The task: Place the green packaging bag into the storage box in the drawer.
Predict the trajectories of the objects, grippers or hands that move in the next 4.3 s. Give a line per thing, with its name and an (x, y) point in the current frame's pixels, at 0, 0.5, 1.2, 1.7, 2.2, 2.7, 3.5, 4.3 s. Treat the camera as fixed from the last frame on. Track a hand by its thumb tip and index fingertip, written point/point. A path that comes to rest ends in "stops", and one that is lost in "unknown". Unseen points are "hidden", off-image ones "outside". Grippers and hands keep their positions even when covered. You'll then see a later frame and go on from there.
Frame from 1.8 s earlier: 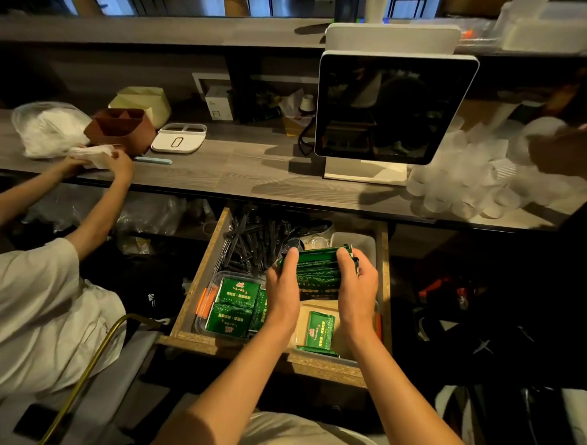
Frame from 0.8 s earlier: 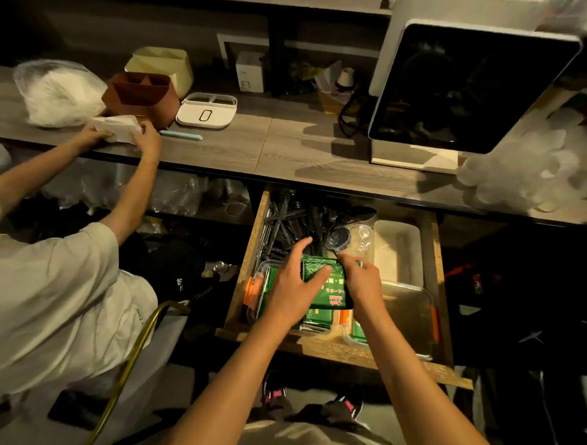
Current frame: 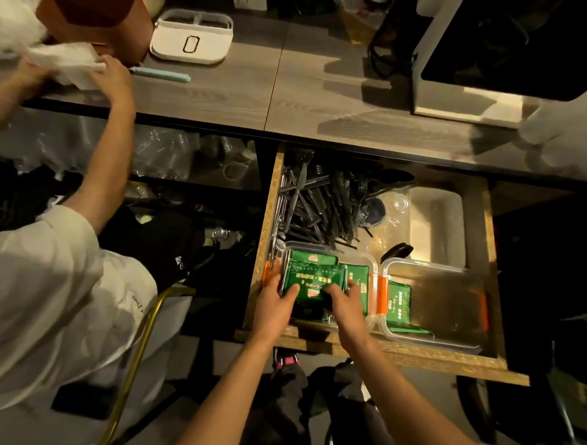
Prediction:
thick stack of green packets: (314, 285) (309, 295) (307, 296) (301, 299) (318, 304) (310, 303) stops
small stack of green packets: (397, 305) (397, 305) (397, 305) (397, 305) (397, 305) (397, 305) (392, 316) (422, 296)
left hand: (298, 282)/(287, 264) (298, 287)/(281, 293) (298, 296)/(287, 276) (286, 294)/(291, 304) (312, 270)/(317, 268) (413, 282)/(411, 291) (394, 289)/(400, 285) (430, 290)/(426, 280)
right hand: (326, 289)/(339, 281) (315, 288)/(324, 302) (318, 296)/(342, 267) (321, 307)/(319, 275) (341, 279)/(347, 260) (424, 296)/(415, 300) (394, 329)/(384, 305) (436, 292)/(428, 284)

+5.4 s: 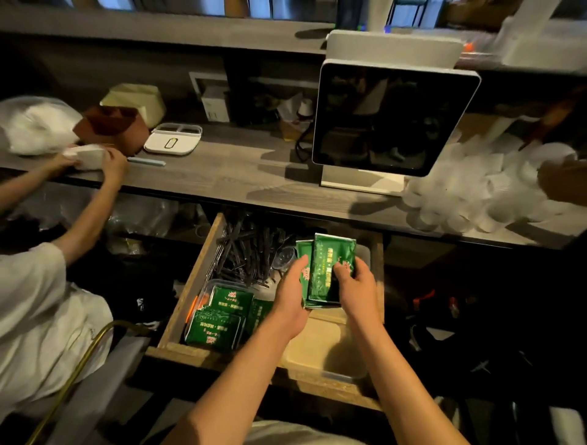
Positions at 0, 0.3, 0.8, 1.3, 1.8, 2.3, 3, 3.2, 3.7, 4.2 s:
thick stack of green packets: (214, 328) (214, 328) (214, 328) (214, 328) (214, 328) (217, 329) (228, 334) stops
small stack of green packets: (327, 269) (320, 277) (251, 283) (223, 289) (221, 290) (222, 286) stops
thin stack of green packets: hidden hidden hidden hidden hidden hidden (257, 307) (264, 316) (259, 317) (260, 322)
left hand: (312, 255)/(322, 261) (318, 263)/(309, 254) (244, 261)/(241, 264) (210, 283)/(209, 281) (210, 289)/(206, 283) (205, 316)/(198, 302) (241, 301)/(241, 294) (245, 309)/(246, 301) (231, 326)/(236, 303) (233, 296)/(238, 288)
right hand: (337, 263)/(332, 258) (330, 269)/(321, 259) (257, 289)/(250, 278) (245, 291)/(249, 283) (248, 295)/(258, 290) (227, 323)/(241, 321) (265, 293)/(272, 290) (266, 311)/(264, 303) (260, 313)/(269, 298) (270, 293)/(269, 291)

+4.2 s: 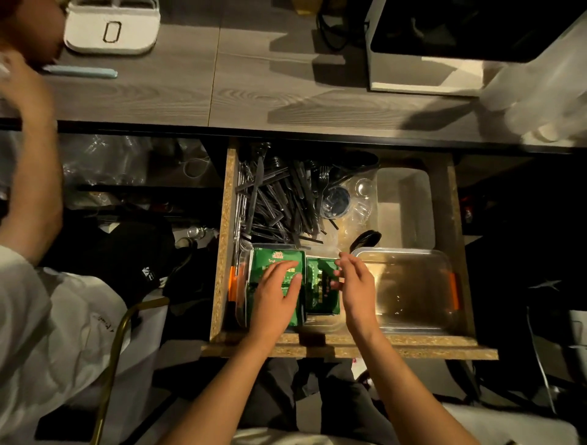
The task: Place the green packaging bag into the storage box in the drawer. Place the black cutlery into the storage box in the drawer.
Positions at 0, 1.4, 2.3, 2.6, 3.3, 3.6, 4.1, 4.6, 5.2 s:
bundle of black plastic cutlery: hidden (290, 198) (297, 195) (300, 200) (321, 203) (333, 214) (353, 226) (371, 225) (363, 213)
left hand: (298, 273)/(298, 259) (266, 186)/(276, 198) (272, 162)/(282, 171) (279, 182)/(290, 190) (295, 196)/(304, 199) (326, 178)/(341, 200) (369, 187)/(349, 202) (366, 189)/(368, 196) (356, 172)/(358, 180)
right hand: (343, 259)/(337, 255) (291, 173)/(303, 189) (302, 156)/(305, 172) (288, 172)/(299, 186) (317, 197)/(315, 200) (322, 213)/(322, 218) (339, 226)/(337, 228) (388, 203)/(364, 222) (425, 219)/(382, 232)

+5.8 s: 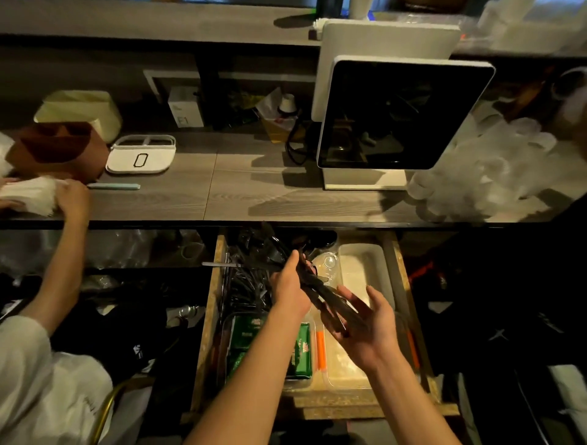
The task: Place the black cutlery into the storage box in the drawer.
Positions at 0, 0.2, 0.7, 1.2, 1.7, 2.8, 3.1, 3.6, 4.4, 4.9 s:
bundle of black plastic cutlery: (312, 283) (318, 290) (321, 285) (318, 286) (326, 301) (318, 278) (316, 277) (319, 273) (307, 268) (282, 246)
left hand: (300, 251)/(301, 260) (304, 259)/(305, 268) (314, 258)/(317, 266) (325, 259)/(323, 268) (354, 274)/(354, 286) (316, 251)/(312, 258) (317, 252)/(315, 261) (326, 252)/(315, 258) (311, 242)/(301, 250) (278, 219)/(278, 225)
right hand: (361, 287)/(334, 293) (366, 289)/(342, 296) (357, 289)/(341, 303) (357, 275)/(338, 303) (349, 222)/(337, 232) (329, 237)/(318, 235) (323, 245)/(303, 252) (324, 246)/(311, 251) (315, 252)/(302, 248) (351, 261)/(321, 270)

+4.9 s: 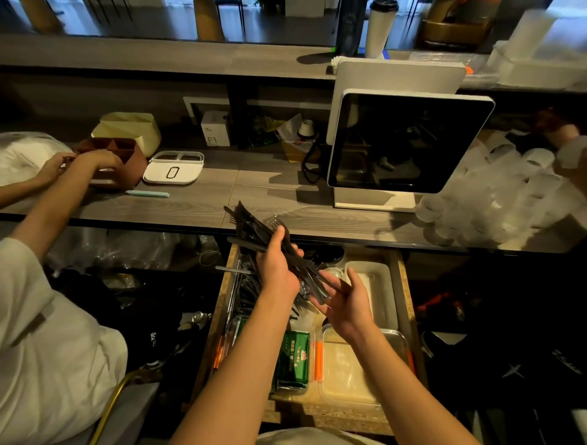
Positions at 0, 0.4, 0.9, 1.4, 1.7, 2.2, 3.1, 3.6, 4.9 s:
bundle of black plastic cutlery: (284, 252) (285, 258) (298, 253) (306, 257) (330, 268) (322, 283) (318, 279) (299, 261) (360, 296)
left hand: (282, 227)/(283, 234) (281, 227)/(280, 236) (315, 245)/(312, 248) (325, 256)/(321, 267) (347, 280)/(341, 283) (339, 291)/(335, 285) (338, 285)/(331, 275) (302, 235)/(307, 235) (379, 279)/(382, 282)
right hand: (347, 271)/(318, 277) (341, 270)/(321, 276) (341, 263)/(319, 268) (369, 229)/(349, 229) (328, 190)/(325, 182) (316, 234)/(308, 224) (333, 236)/(323, 239) (339, 254)/(315, 270) (346, 308)/(344, 304)

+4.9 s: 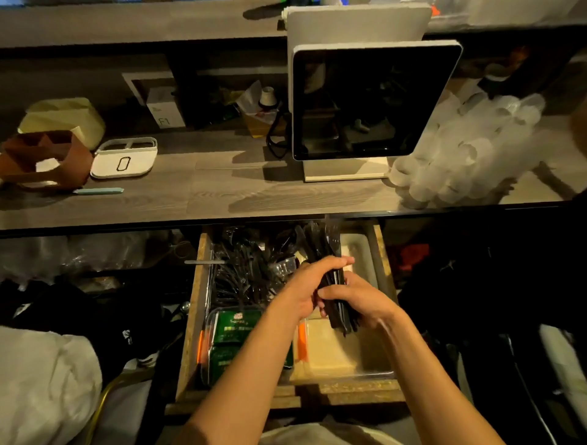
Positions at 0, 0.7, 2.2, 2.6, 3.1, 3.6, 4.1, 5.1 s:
bundle of black plastic cutlery: (332, 277) (367, 290) (349, 266) stops
left hand: (348, 259)/(353, 261) (364, 241)/(368, 243) (340, 252)/(346, 259) (316, 234)/(326, 234) (216, 255)/(228, 250) (229, 265)/(225, 252) (221, 260)/(226, 261) (218, 261)/(231, 270)
right hand: (316, 294)/(314, 290) (365, 307)/(361, 304) (357, 257)/(358, 255) (335, 243)/(329, 236) (259, 259)/(263, 253) (256, 259)/(264, 251) (258, 249)/(263, 249) (227, 266)/(256, 248)

